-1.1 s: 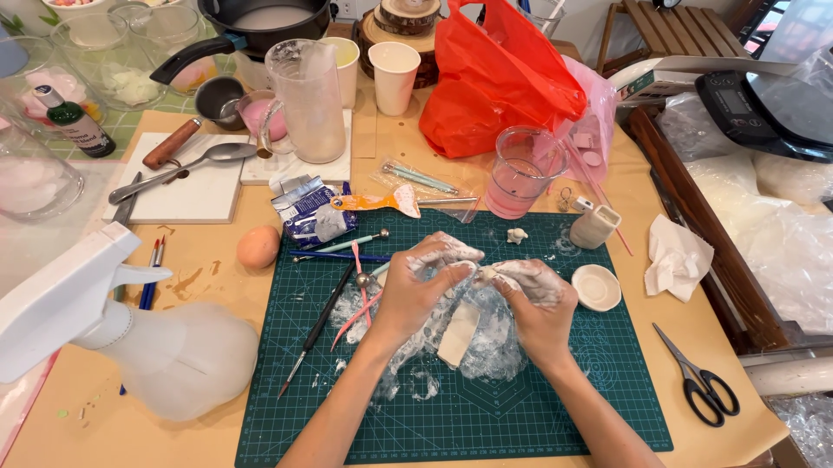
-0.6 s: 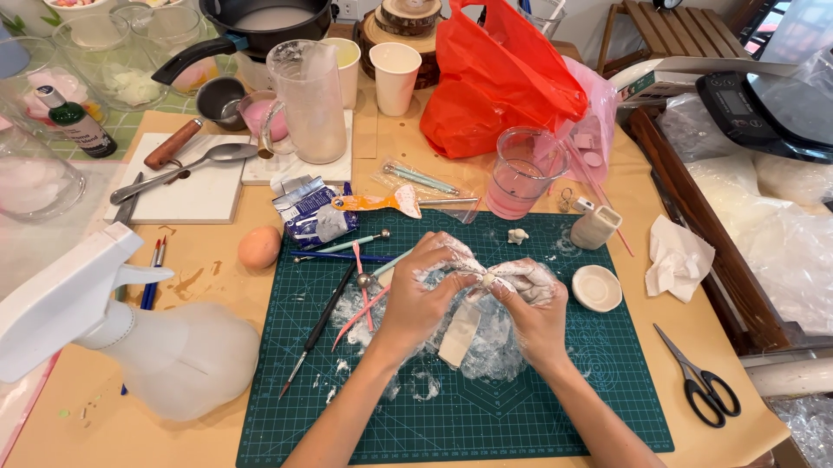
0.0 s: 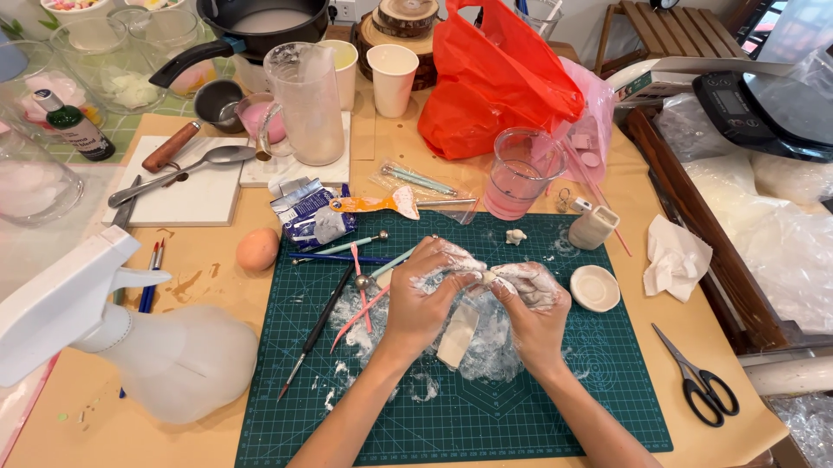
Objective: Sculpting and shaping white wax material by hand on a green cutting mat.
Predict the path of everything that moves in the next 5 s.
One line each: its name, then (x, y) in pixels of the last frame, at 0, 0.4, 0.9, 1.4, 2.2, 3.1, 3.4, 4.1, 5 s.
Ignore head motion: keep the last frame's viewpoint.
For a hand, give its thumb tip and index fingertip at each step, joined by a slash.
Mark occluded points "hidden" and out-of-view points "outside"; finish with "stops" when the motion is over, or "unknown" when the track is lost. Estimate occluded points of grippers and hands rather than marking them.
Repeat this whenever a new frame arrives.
small kneaded white wax piece: (487, 277) (488, 276) (490, 269) (488, 266) (488, 267) (485, 267) (482, 270) (441, 236) (442, 238)
left hand: (472, 277)/(472, 271) (474, 277)/(474, 267) (474, 283)/(469, 270) (474, 285)/(473, 264) (472, 283)/(476, 266) (470, 266)/(468, 259) (472, 271)/(471, 269) (434, 238)/(435, 233) (433, 240)/(437, 239)
right hand: (494, 283)/(496, 274) (494, 284)/(498, 262) (498, 281)/(500, 261) (496, 283)/(498, 262) (497, 282)/(500, 264) (497, 272)/(490, 257) (490, 277)/(489, 249) (524, 245)/(539, 220) (517, 239)/(524, 226)

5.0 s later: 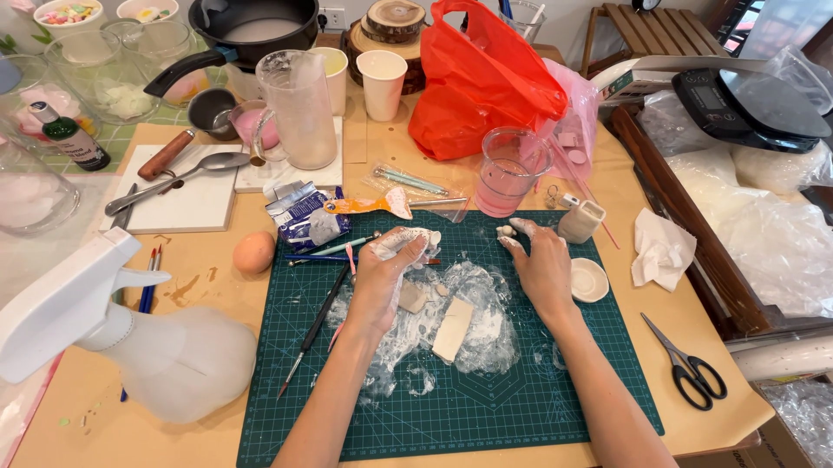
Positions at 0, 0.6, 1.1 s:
small irregular white wax lump: (506, 231) (514, 230) (470, 262)
right hand: (506, 238)/(512, 225) (529, 232)/(516, 226) (482, 272)/(469, 250)

